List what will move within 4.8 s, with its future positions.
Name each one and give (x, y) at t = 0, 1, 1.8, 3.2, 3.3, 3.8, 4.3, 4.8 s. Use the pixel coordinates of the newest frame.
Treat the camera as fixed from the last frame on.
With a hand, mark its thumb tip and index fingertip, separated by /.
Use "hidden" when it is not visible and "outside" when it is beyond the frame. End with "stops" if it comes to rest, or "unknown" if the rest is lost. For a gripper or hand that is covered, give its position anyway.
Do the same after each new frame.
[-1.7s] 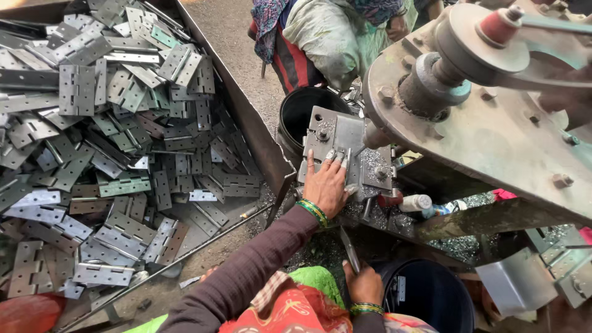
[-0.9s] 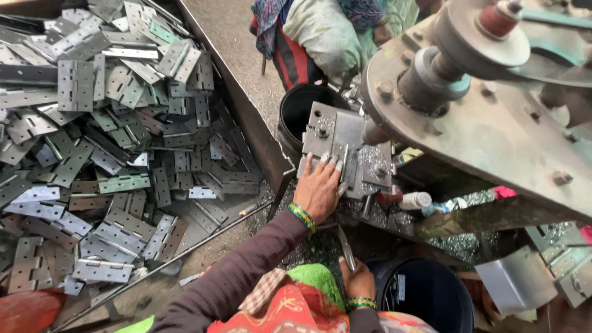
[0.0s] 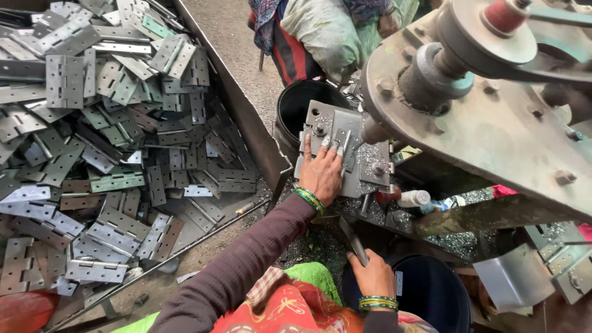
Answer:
steel butt hinge: (340, 150) (344, 144) (345, 136) (345, 136) (346, 134) (348, 131) hidden hidden
left hand: (338, 172)/(336, 153) (335, 164)/(336, 153) (335, 159)/(336, 161) (333, 163)/(337, 157) (335, 159)/(338, 154) (340, 164)/(341, 148) (264, 202)/(274, 190) (238, 190)/(228, 176)
right hand: (350, 256)/(361, 266) (342, 256)/(349, 257) (355, 252)/(365, 264) (355, 256)/(366, 265) (348, 256)/(359, 267) stops

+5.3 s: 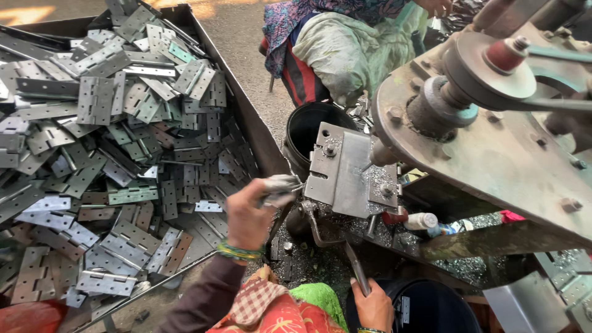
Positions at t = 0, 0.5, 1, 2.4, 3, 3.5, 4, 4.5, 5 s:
steel butt hinge: (280, 188) (348, 194) (350, 189) (349, 176) (350, 167) (349, 163) (353, 162) (350, 154) (353, 156)
left hand: (288, 198)/(283, 186) (352, 218)/(344, 189) (358, 209)/(349, 177) (340, 195)/(345, 174) (345, 186)/(346, 171) (344, 178)/(346, 166) (344, 184)/(345, 174) (342, 174)/(344, 168) (348, 170)/(354, 150)
right hand: (353, 279)/(360, 288) (349, 279)/(359, 290) (350, 276)/(359, 294) (344, 275)/(355, 292) (344, 276)/(355, 287) (349, 275)/(363, 294) (355, 276)/(364, 286) (359, 272)/(370, 282) (347, 279)/(353, 286)

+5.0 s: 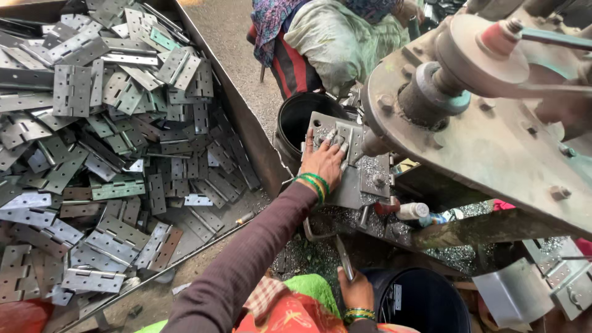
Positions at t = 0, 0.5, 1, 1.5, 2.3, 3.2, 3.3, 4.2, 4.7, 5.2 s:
metal machine lever handle: (344, 258) (356, 254) (355, 255) (355, 254) (346, 257) (352, 254) (350, 255) (349, 257) (343, 259) (345, 259)
steel butt hinge: (345, 146) (342, 195) (350, 189) (350, 196) (339, 174) (339, 167) (339, 165) (341, 165) (340, 164) (341, 156)
left hand: (341, 160)/(346, 140) (331, 209)/(340, 193) (347, 198)/(349, 180) (352, 223)/(350, 193) (340, 197)/(336, 173) (332, 187)/(334, 173) (334, 183)/(336, 169) (334, 184)/(338, 172) (332, 184)/(335, 171) (333, 173)/(335, 162)
right hand: (340, 269)/(346, 275) (351, 263)/(360, 271) (349, 263)/(361, 275) (350, 262)/(361, 274) (342, 266)/(356, 281) (349, 267)/(358, 277) (346, 267)/(353, 284) (343, 266)/(357, 279) (338, 268)/(344, 271) (342, 270)/(351, 280)

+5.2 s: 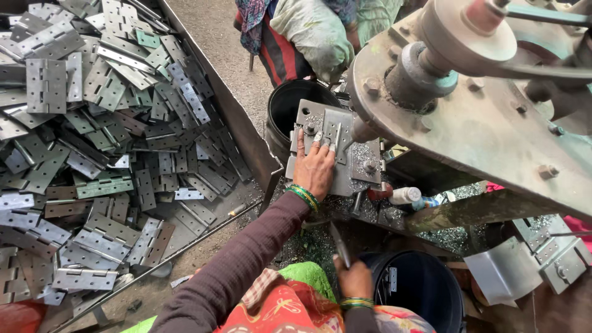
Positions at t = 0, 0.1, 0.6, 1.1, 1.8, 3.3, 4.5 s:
metal machine lever handle: (340, 246) (339, 247) (347, 244) (351, 239) (347, 245) (350, 246) (353, 238)
steel butt hinge: (333, 143) (333, 143) (335, 137) (336, 133) (337, 132) hidden hidden
steel butt hinge: (202, 187) (202, 187) (202, 187) (202, 187) (202, 187) (238, 182) (328, 166)
left hand: (325, 161)/(327, 149) (327, 163)/(330, 149) (326, 155)/(328, 152) (328, 151)/(330, 148) (334, 165)/(332, 145) (232, 191)/(232, 183) (343, 188)/(324, 154)
right hand: (338, 257)/(347, 265) (335, 256)/(340, 258) (342, 255)/(352, 263) (350, 251)/(360, 263) (343, 257)/(353, 267) (345, 256)/(352, 260) (348, 248)/(358, 257)

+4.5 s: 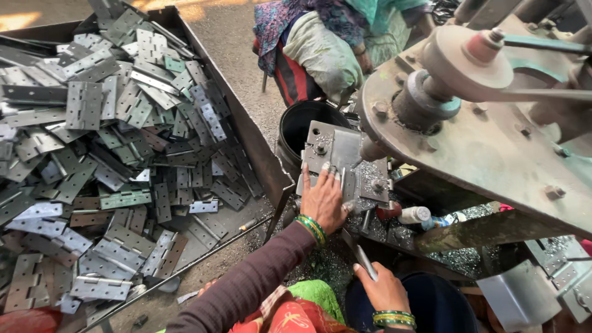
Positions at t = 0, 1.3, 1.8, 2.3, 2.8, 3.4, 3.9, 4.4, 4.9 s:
metal machine lever handle: (362, 257) (358, 259) (356, 261) (346, 268) (358, 264) (358, 263) (358, 260) (356, 261) (347, 264)
steel butt hinge: (338, 184) (340, 164) (342, 160) (342, 152) (342, 199) (341, 185) (339, 182) stops
left hand: (352, 207)/(334, 172) (340, 184)/(337, 163) (336, 178)/(337, 162) (335, 170)/(339, 153) (336, 216)/(340, 194) (365, 219)/(354, 199) (342, 206)/(337, 182) (335, 208)/(332, 188) (335, 205)/(335, 181)
right hand: (357, 268)/(367, 278) (355, 272)/(364, 284) (352, 275)/(362, 288) (340, 275)/(347, 285) (351, 271)/(360, 281) (351, 270)/(363, 286) (354, 270)/(365, 283) (351, 273)/(362, 284) (342, 273)/(349, 287)

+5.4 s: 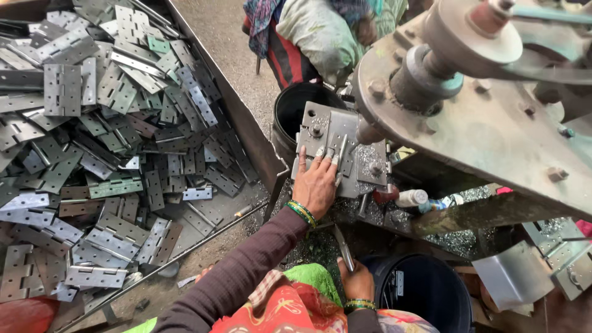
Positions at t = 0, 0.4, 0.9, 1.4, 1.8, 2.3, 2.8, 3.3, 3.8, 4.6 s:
metal machine lever handle: (343, 249) (348, 247) (354, 244) (353, 245) (350, 247) (355, 243) (354, 244) (353, 243) (345, 250) (375, 235)
steel butt hinge: (337, 155) (337, 145) (338, 146) (341, 142) (340, 142) (342, 140) (342, 134) (340, 137) (342, 135) (351, 132)
left hand: (332, 182)/(333, 164) (332, 167)/(332, 152) (332, 172)/(334, 157) (332, 161)/(334, 154) (332, 161)/(335, 150) (331, 165)/(333, 163) (331, 158)/(334, 152) (330, 162)/(332, 155) (332, 165)/(335, 157) (349, 166)/(347, 148)
right hand: (339, 260)/(344, 264) (345, 255)/(354, 262) (351, 256)/(359, 267) (348, 257)/(359, 268) (343, 256)/(354, 265) (350, 253)/(360, 266) (349, 255)/(359, 266) (349, 256)/(359, 267) (341, 258)/(346, 262) (363, 243)/(370, 244)

